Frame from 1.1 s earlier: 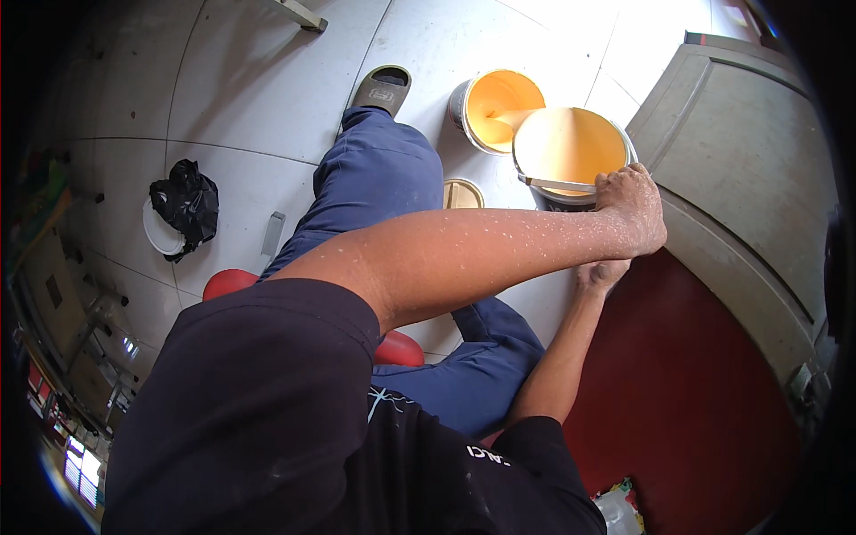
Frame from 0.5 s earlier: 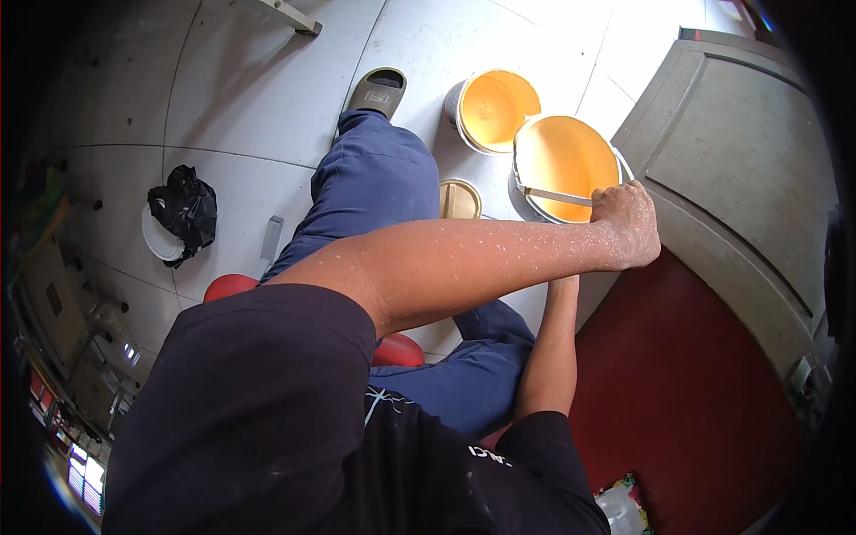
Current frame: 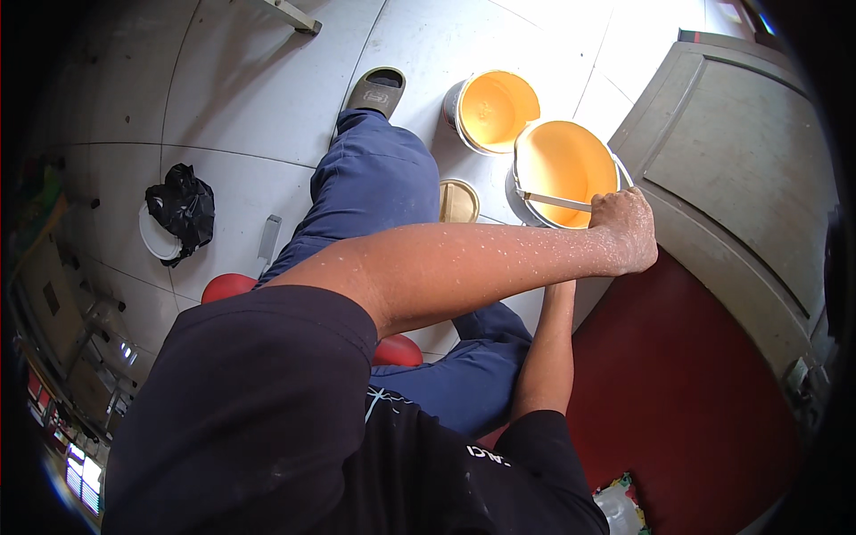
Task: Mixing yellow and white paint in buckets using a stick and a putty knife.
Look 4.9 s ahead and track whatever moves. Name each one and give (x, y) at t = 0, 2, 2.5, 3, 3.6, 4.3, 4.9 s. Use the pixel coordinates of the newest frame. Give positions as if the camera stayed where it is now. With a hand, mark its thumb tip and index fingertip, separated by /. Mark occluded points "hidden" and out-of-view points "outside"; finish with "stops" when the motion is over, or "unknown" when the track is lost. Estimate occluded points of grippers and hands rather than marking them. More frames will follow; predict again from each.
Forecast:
white paint bucket with swing handle: (566, 174) (546, 190) (559, 201) (560, 206) (559, 211) (542, 200) (535, 186)
left hand: (638, 242)/(625, 212) (608, 242)/(594, 218) (633, 281)/(620, 246) (633, 285)/(621, 249) (639, 295)/(619, 255) (625, 234)/(585, 221) (602, 187)/(582, 203)

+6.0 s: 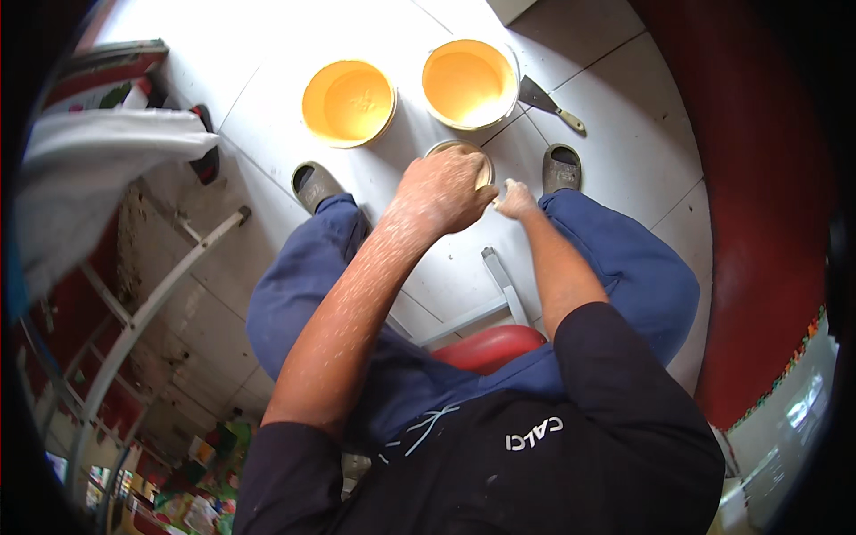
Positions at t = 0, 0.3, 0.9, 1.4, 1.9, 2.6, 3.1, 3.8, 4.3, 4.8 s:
wooden stirring stick: (492, 199) (468, 196) (462, 193) (403, 119) (333, 95) (342, 95) (349, 96) hidden hidden (358, 114)
left hand: (492, 191)/(474, 168) (468, 194)/(451, 168) (389, 93)/(371, 98) (568, 135)/(544, 117) (339, 45)/(339, 55) (336, 53)/(336, 61) (326, 52)/(333, 60) (350, 65)/(357, 69) unknown
right hand: (498, 205)/(506, 186) (492, 212)/(492, 196) (491, 211)/(490, 207) (508, 163)/(497, 121) (369, 88)/(376, 88) (364, 98)/(369, 92) (372, 92)/(377, 89) (372, 115)/(379, 113) (380, 89)/(384, 85) (374, 100)/(379, 98)

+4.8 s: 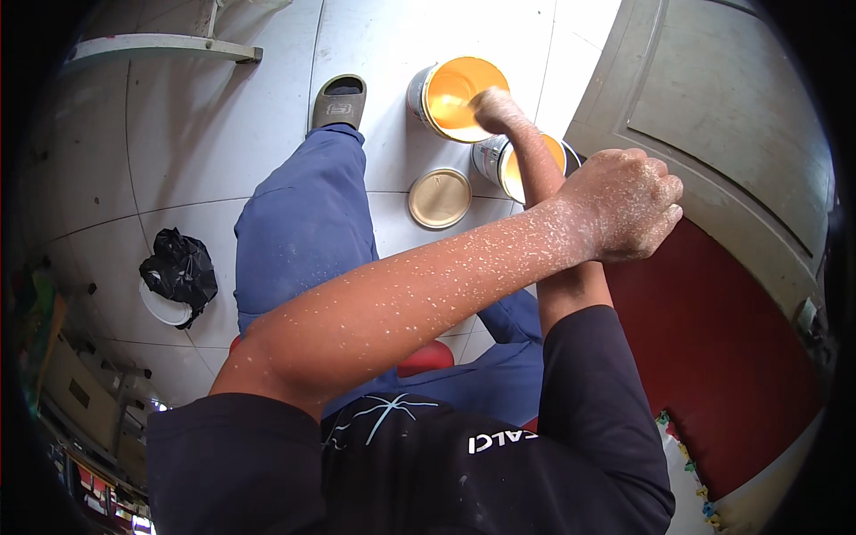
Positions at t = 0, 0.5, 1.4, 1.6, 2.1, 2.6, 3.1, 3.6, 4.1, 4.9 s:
wooden stirring stick: (464, 107) (472, 104) (476, 105) (479, 84) (462, 104) (474, 91) (447, 89) (447, 103) (446, 117) (479, 125)
left hand: (674, 213)/(656, 203) (659, 210)/(639, 198) (662, 209)/(642, 197) (673, 211)/(653, 200) (660, 213)/(642, 204) (664, 211)/(643, 198) (665, 208)/(647, 199) (669, 221)/(650, 208) (675, 217)/(654, 206) (664, 238)/(647, 225)
right hand: (480, 111)/(478, 111) (487, 113)/(486, 112) (493, 115)/(492, 116) (495, 105)/(491, 104) (485, 115)/(485, 115) (482, 108)/(485, 107) (465, 105)/(470, 103) (484, 114)/(490, 112) (475, 121)/(474, 123) (506, 158)/(498, 148)

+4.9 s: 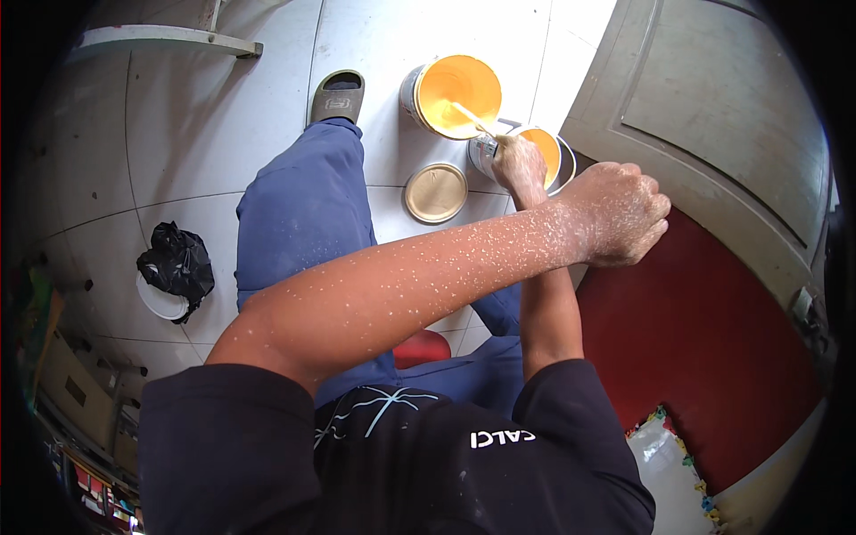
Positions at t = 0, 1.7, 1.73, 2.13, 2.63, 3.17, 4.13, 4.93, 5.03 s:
wooden stirring stick: (477, 122) (471, 145) (477, 148) (489, 171) (506, 157) (477, 151) (470, 148) (468, 145) (465, 142)
left hand: (657, 226)/(641, 214) (628, 256)/(617, 241) (631, 259)/(619, 244) (634, 264)/(622, 247) (636, 265)/(623, 249) stops
right hand: (503, 154)/(496, 144) (481, 185)/(479, 177) (484, 189)/(483, 180) (497, 222)/(505, 209) (496, 231)/(516, 207) (474, 212)/(482, 195) (476, 200)/(484, 186) (480, 189)/(480, 179) (466, 181)/(464, 174)

